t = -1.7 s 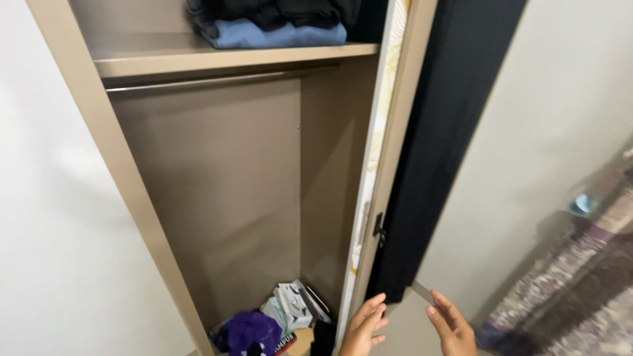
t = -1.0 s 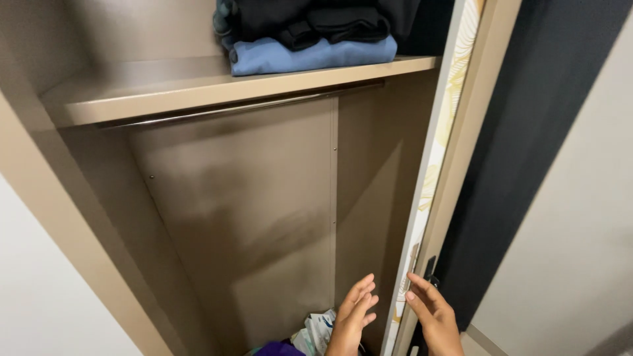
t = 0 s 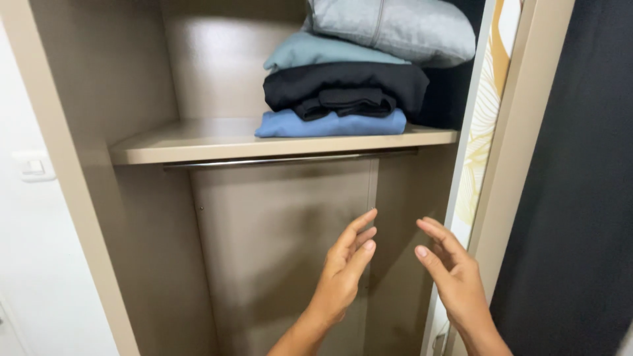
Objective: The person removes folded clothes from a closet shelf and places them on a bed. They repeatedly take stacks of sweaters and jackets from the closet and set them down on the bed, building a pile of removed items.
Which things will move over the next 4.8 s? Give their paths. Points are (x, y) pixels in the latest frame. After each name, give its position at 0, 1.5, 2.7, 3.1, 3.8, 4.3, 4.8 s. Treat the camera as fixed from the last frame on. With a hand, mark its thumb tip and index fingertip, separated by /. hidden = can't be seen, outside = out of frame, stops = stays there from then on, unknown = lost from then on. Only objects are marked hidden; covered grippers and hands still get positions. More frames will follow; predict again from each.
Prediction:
gray zip-up hoodie: (391, 28) (391, 28) (327, 13) (325, 10) (310, 38) (322, 101) (334, 118)
left hand: (372, 245)/(372, 214) (322, 70)/(308, 30) (302, 73)/(291, 43) (300, 73)/(290, 48) (234, 46)/(239, 33) (242, 35)/(234, 22) (278, 74)/(239, 46)
right hand: (418, 250)/(419, 225) (366, 77)/(360, 24) (334, 40)/outside (337, 25)/outside (333, 79)/(314, 30) (320, 171)/(303, 138) (364, 109)/(404, 65)

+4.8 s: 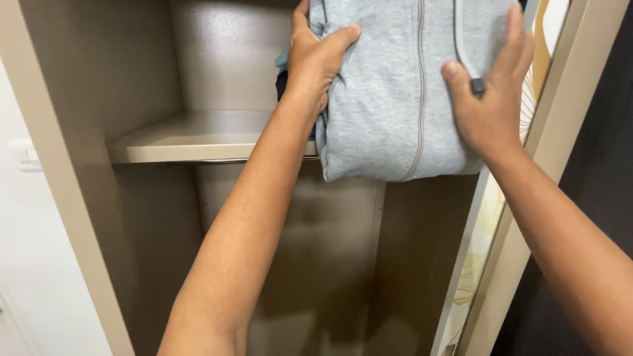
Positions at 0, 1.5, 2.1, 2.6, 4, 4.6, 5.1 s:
gray zip-up hoodie: (415, 84) (350, 144) (128, 293) outside hidden hidden hidden
left hand: (356, 29)/outside (261, 139)/(259, 106) outside outside unknown
right hand: (451, 75)/(512, 21) (410, 168)/(423, 112) (203, 300)/(205, 260) outside outside unknown

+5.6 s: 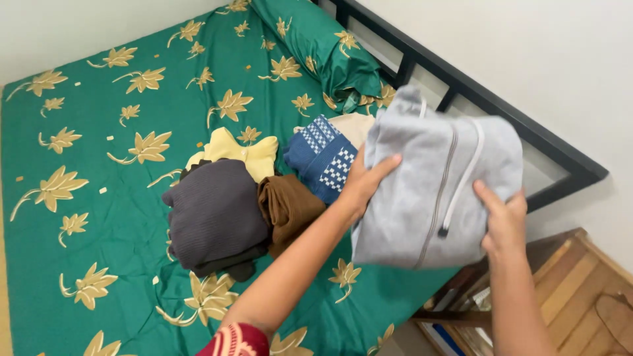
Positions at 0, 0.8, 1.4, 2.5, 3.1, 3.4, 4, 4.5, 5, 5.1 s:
gray zip-up hoodie: (437, 181) (396, 158) (402, 174) hidden hidden hidden hidden hidden hidden hidden
left hand: (398, 159)/(381, 136) (380, 166)/(370, 158) (334, 210)/(332, 195) outside outside outside unknown
right hand: (473, 184)/(492, 163) (402, 177)/(423, 151) (361, 203)/(377, 178) outside outside outside outside unknown

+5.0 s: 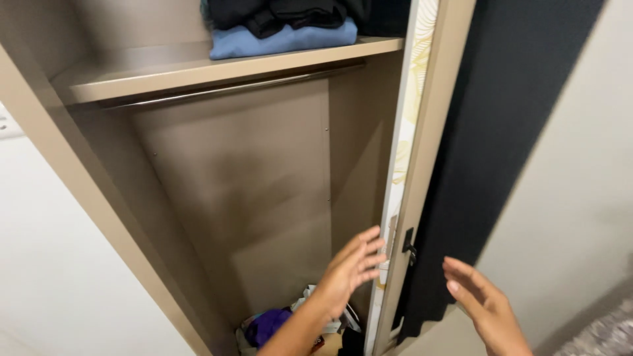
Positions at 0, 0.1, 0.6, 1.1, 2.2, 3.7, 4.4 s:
stack of teal, black and blue sweaters: (287, 20) (287, 20) (287, 20) (236, 25) (196, 20) (192, 64) (196, 68)
left hand: (364, 242)/(378, 229) (351, 227)/(364, 212) (208, 78)/(206, 33) (102, 27)/outside outside outside outside
right hand: (452, 285)/(449, 264) (435, 266)/(431, 245) (324, 164)/(324, 124) (238, 60)/outside outside (167, 44)/(178, 18) (177, 36)/(221, 33)

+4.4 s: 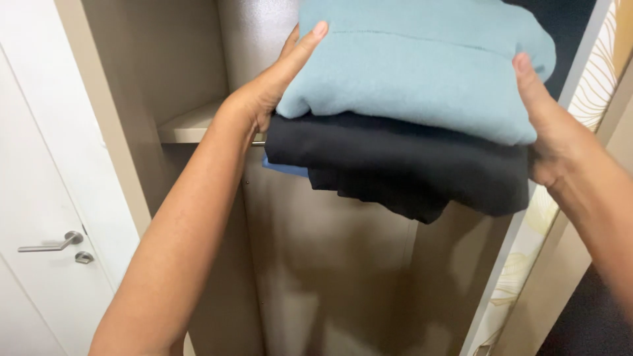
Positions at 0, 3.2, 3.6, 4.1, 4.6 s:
stack of teal, black and blue sweaters: (408, 114) outside hidden hidden hidden
right hand: (519, 63)/(501, 76) outside outside unknown

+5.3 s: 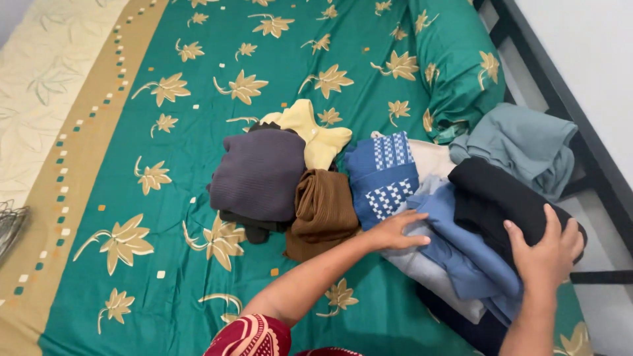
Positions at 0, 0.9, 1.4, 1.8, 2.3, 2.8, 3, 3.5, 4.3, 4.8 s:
stack of teal, black and blue sweaters: (500, 203) (463, 227) hidden hidden hidden hidden hidden hidden hidden hidden
bunch of wire hangers: (10, 225) (10, 225) (10, 225) (10, 225) (10, 225) (10, 225) (10, 225) (10, 225) (10, 225) (21, 273)
left hand: (427, 245)/(428, 215) (336, 267)/(341, 238) (201, 325)/(200, 303) (173, 352)/(168, 323) outside/(161, 323) outside/(131, 332) (54, 335)/(55, 317) outside outside outside
right hand: (503, 225)/(546, 211) (355, 267)/(377, 237) (248, 351)/(248, 313) outside/(220, 325) outside/(213, 324) (222, 354)/(223, 322) (167, 345)/(190, 307) (162, 351)/(181, 300) outside outside

